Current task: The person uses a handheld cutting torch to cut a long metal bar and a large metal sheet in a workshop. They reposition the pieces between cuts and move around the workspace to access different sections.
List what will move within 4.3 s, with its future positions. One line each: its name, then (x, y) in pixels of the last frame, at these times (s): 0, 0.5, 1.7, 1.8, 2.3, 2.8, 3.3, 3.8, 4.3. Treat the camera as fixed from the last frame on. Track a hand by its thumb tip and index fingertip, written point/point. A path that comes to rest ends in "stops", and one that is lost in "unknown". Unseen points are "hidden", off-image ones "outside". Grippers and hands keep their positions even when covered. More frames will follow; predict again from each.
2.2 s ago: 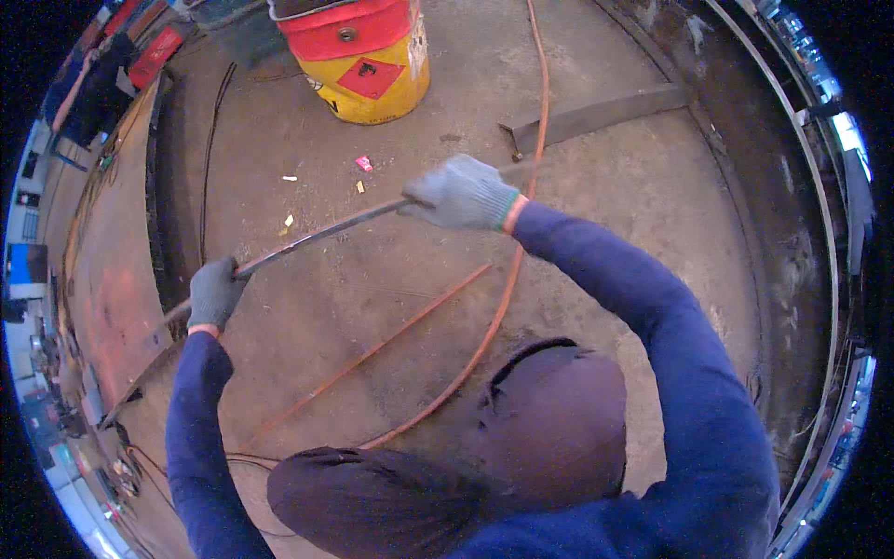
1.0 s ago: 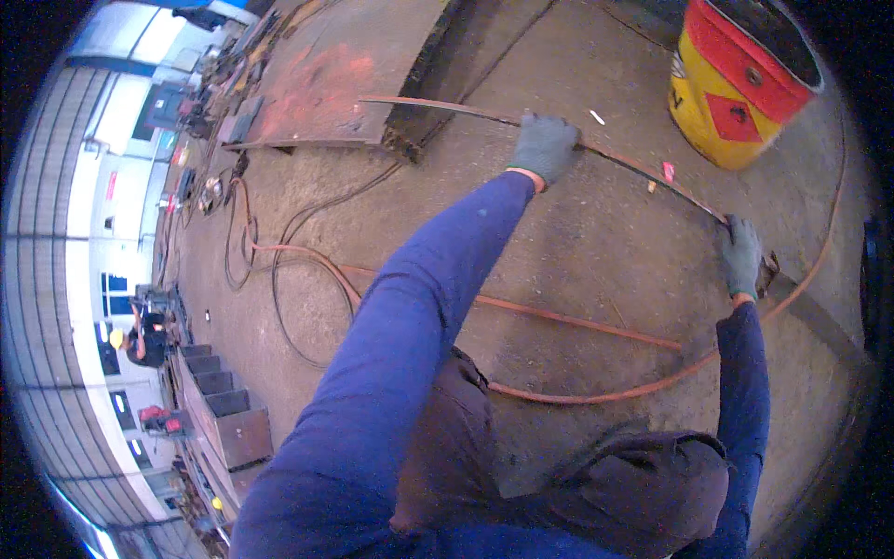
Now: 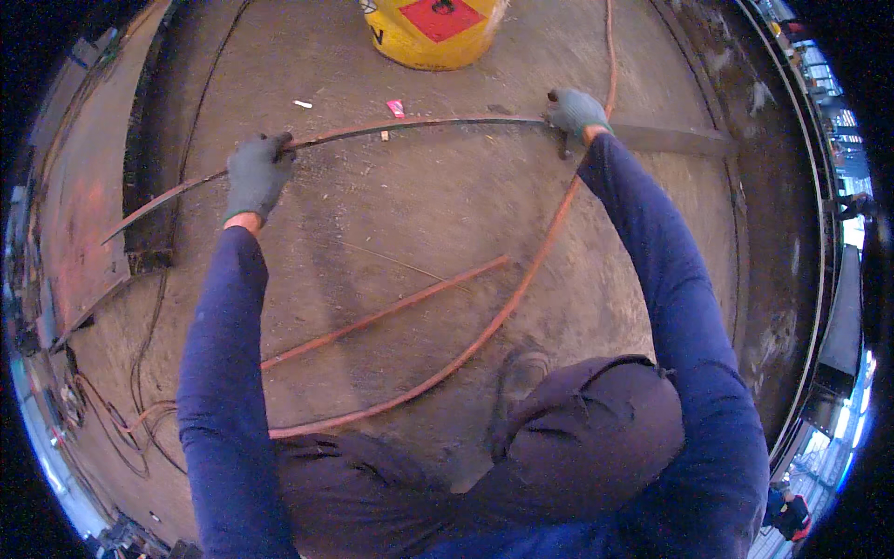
long flat metal bar: (342, 133) (369, 130) (255, 169) stops
shorter rusty metal bar: (363, 323) (363, 323) (311, 337) (279, 357) (114, 492) hidden hidden hidden hidden
left hand: (289, 153)/(289, 137) (282, 156)/(280, 142) (383, 479)/(351, 441) (334, 498)/(300, 458) outside outside unknown
right hand: (553, 116)/(555, 99) (560, 138)/(554, 114) (457, 282)/(452, 266) (431, 300)/(436, 282) unknown

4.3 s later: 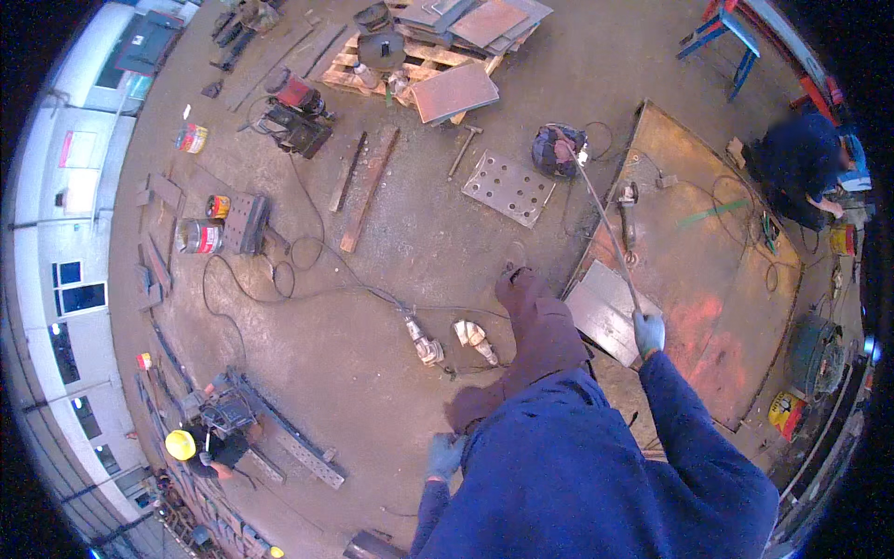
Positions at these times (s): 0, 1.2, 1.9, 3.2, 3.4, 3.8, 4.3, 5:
shorter rusty metal bar: (612, 235) (559, 119) (582, 135) stops
handheld electrode holder torch: hidden hidden (541, 379) (532, 409) (627, 368) (639, 313) (636, 357) (635, 317)
orange cable: hidden hidden (592, 358) (604, 355) (610, 345) (622, 324) hidden hidden
left hand: (462, 438)/(456, 440) (517, 208)/(514, 203) (547, 238)/(545, 231) (538, 381)/(550, 387) (599, 346)/(598, 346) (619, 288)/(613, 305) (543, 227)/(544, 227) (377, 166)/(366, 174)
right hand: (636, 312)/(641, 325) (612, 156)/(619, 156) (553, 349)/(555, 354) (539, 378)/(551, 378) (550, 346)/(569, 353) (610, 291)/(614, 292) (616, 324)/(616, 329) (639, 313)/(648, 317)

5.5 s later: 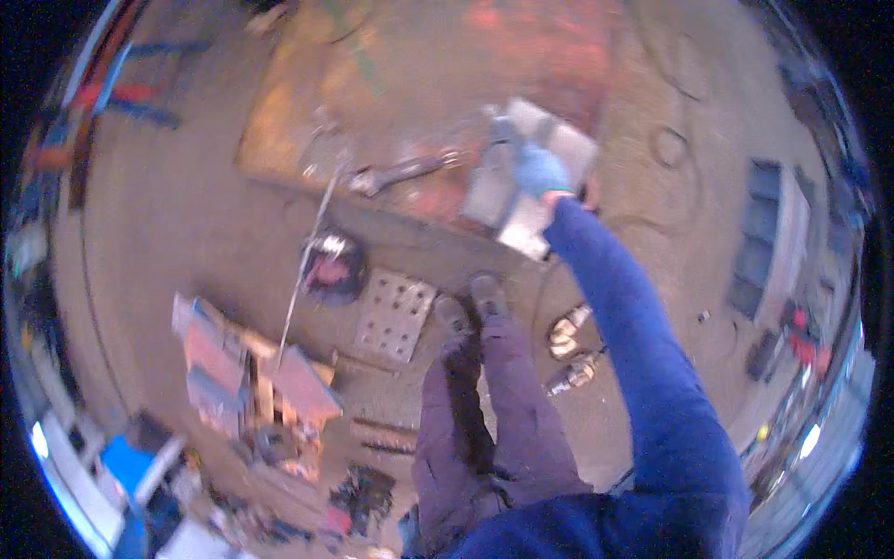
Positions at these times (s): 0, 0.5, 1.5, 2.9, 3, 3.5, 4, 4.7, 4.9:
handheld electrode holder torch: (508, 137) (633, 138) hidden hidden hidden hidden hidden hidden hidden
left hand: (409, 497)/(415, 505) (377, 417)/(373, 416) (778, 52)/(778, 74) unknown
right hand: (523, 159)/(527, 159) (629, 168)/(632, 169) unknown

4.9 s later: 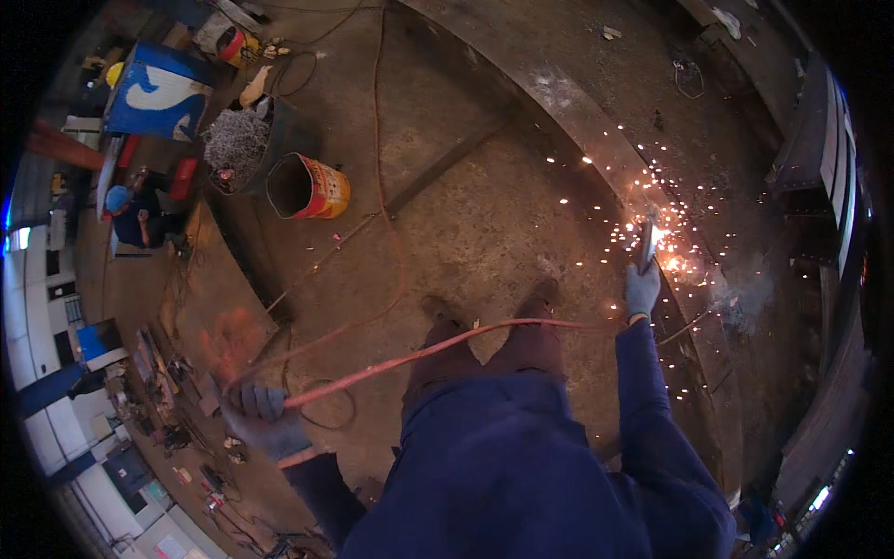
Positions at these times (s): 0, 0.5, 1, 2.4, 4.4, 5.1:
handheld electrode holder torch: (647, 246) (477, 149) (460, 125) hidden (176, 441) (244, 335)
orange cable: (412, 356) (424, 301) (422, 260) (398, 317) (201, 491) (233, 453)
left hand: (220, 395)/(239, 403) (293, 406)/(318, 411) (313, 381)/(337, 377) (299, 371)/(316, 368) (169, 520)/(171, 520) (209, 515)/(212, 515)
right hand: (632, 263)/(638, 260) (482, 162)/(489, 157) (462, 129)/(470, 127) (441, 143)/(446, 144) (184, 456)/(190, 444) (248, 341)/(253, 331)

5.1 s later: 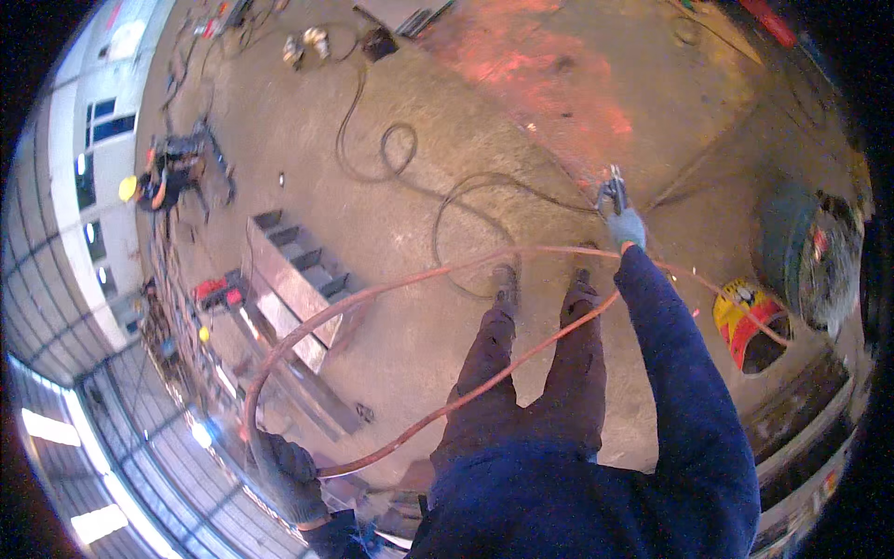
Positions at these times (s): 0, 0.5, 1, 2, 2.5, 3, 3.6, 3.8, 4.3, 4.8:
long flat metal bar: (677, 286) (677, 286) (677, 286) (677, 286) (677, 286) (677, 286) (677, 286) (677, 286) (677, 286) (665, 273)
handheld electrode holder torch: (616, 193) (627, 196) (665, 212) (661, 274) (647, 277) (632, 284) (669, 396) (699, 413) (711, 403) (701, 409)
orange cable: (461, 401) (465, 364) (499, 357) (502, 356) (497, 357) (478, 360) (555, 357) (599, 388) (617, 365) (610, 329)
left hand: (252, 429)/(271, 449) (281, 431)/(299, 449) (307, 418)/(322, 427) (308, 404)/(318, 417) (310, 397)/(322, 414) (303, 371)/(312, 381) (351, 352)/(344, 342) (454, 357)/(445, 364) (609, 363)/(607, 371) (657, 261)/(665, 249)
right hand: (611, 212)/(624, 218) (622, 213)/(634, 214) (654, 229)/(662, 239) (654, 289)/(654, 298) (638, 295)/(641, 306) (625, 301)/(631, 309) (661, 389)/(653, 390) (689, 403)/(681, 405) (703, 404)/(700, 407) (696, 415)/(695, 415)

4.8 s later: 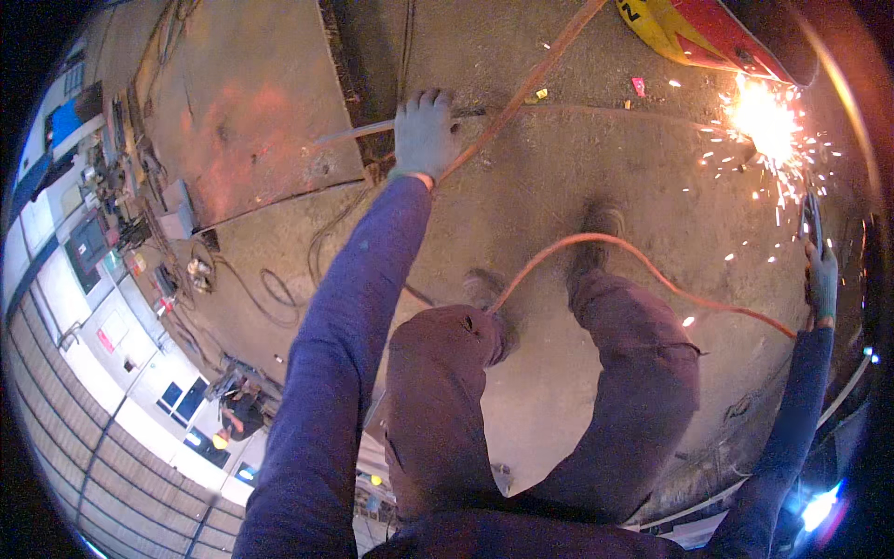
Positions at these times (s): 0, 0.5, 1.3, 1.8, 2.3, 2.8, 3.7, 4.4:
long flat metal bar: (524, 108) (594, 116) (630, 100) (619, 95) (628, 93) (629, 97) (627, 97) (622, 99)
handheld electrode holder torch: (813, 224) (797, 274) (769, 334) (764, 339) (765, 334) (764, 332) (763, 325) (760, 325)
orange cable: (587, 238) (632, 243) (654, 251) stops
left hand: (462, 122)/(451, 95) (532, 132)/(539, 103) (585, 105)/(573, 90) (563, 101)/(551, 86) (590, 100)/(576, 85) (595, 104)/(582, 88) (599, 106)/(588, 91) (590, 107)/(580, 92)
right hand: (812, 242)/(811, 241) (783, 288)/(794, 291) (754, 339)/(759, 344) (750, 345)/(753, 350) (749, 340)/(755, 346) (749, 339)/(755, 344) (746, 333)/(756, 339) (743, 334)/(753, 341)

